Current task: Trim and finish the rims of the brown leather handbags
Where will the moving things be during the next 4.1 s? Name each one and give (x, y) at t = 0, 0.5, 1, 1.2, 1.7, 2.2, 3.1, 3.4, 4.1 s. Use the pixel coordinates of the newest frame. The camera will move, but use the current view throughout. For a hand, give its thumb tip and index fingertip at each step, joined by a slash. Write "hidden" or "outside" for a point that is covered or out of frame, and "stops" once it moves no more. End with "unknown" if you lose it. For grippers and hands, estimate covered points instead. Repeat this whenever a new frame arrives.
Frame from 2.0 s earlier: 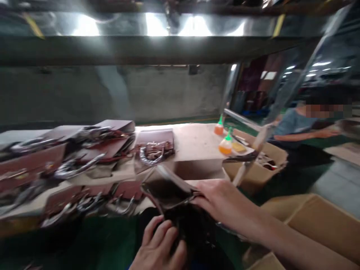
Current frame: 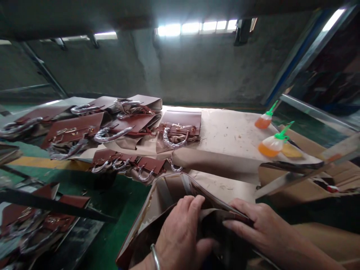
brown leather handbag with dark lining: (194, 229) (194, 226) (191, 230) (190, 231) (189, 232) (195, 221) (183, 222) stops
left hand: (204, 229)/(203, 204) (196, 207)/(199, 215) (196, 196)/(197, 199) (196, 193)/(197, 181) (197, 189)/(200, 186) (199, 185)/(203, 185) (177, 184)/(178, 191) (179, 182)/(179, 187) (183, 176)/(180, 181)
right hand: (225, 221)/(231, 227) (226, 223)/(213, 216) (224, 216)/(211, 207) (223, 212)/(212, 207) (222, 206)/(217, 211) (212, 197)/(218, 207) (207, 193)/(215, 204) stops

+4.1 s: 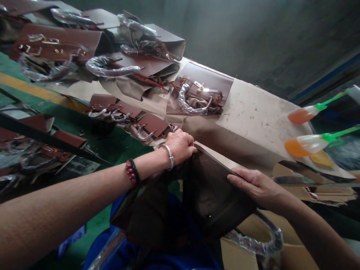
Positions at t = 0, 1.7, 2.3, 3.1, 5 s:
brown leather handbag with dark lining: (188, 197) (210, 184) (221, 217) (219, 215) (203, 223)
left hand: (196, 149)/(190, 152) (206, 149)/(208, 150) (225, 186)/(211, 180) (223, 174)/(213, 170) (151, 184)/(169, 162)
right hand: (227, 177)/(231, 188) (243, 175)/(235, 183) (268, 216)/(257, 217) (272, 204)/(277, 219) (225, 184)/(223, 192)

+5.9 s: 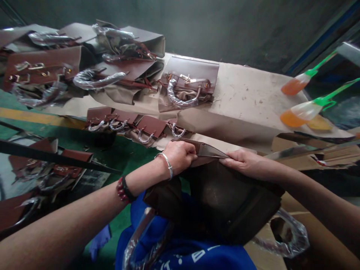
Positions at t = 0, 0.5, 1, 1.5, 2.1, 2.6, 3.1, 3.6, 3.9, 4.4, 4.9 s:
brown leather handbag with dark lining: (214, 194) (215, 194) (214, 192) (219, 194) (224, 190) (184, 196) (179, 186) (166, 183) (168, 182) (168, 187) (167, 188)
left hand: (195, 156)/(194, 161) (193, 148)/(191, 151) (191, 146)/(191, 143) (194, 145)/(196, 145) (182, 186)/(177, 144) (121, 193)/(128, 183) (149, 175)/(152, 168) (139, 171)/(140, 163) (135, 171)/(143, 161) (133, 169)/(142, 164) (133, 167)/(142, 165)

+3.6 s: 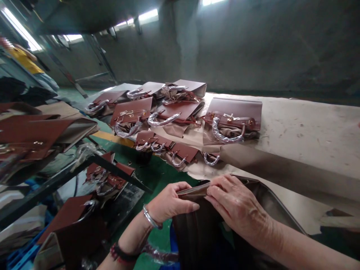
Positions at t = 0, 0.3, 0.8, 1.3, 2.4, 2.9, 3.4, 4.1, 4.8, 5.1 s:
brown leather handbag with dark lining: (228, 231) (230, 231) (230, 237) (230, 238) (240, 242) (246, 241) (254, 244) (257, 247) (253, 233) (239, 198)
left hand: (199, 209)/(194, 198) (195, 208)/(198, 197) (193, 205)/(195, 199) (193, 203)/(195, 200) (193, 202)/(195, 204) (191, 201)/(190, 207) (195, 203)/(195, 205) (201, 205)/(202, 206) (216, 195)/(205, 202) (217, 191)/(221, 191)
right hand: (211, 197)/(210, 202) (205, 197)/(208, 204) (199, 191)/(205, 196) (201, 192)/(206, 197) (200, 192)/(206, 196) (220, 189)/(225, 192) (220, 187)/(224, 189) (220, 187)/(221, 187) (220, 182)/(221, 183) (222, 183)/(218, 184)

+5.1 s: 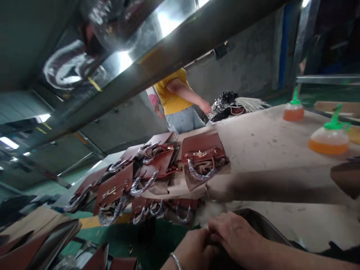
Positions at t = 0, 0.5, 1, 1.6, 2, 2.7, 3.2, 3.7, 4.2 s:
brown leather handbag with dark lining: (239, 248) (233, 244) (228, 240) outside outside outside outside outside outside

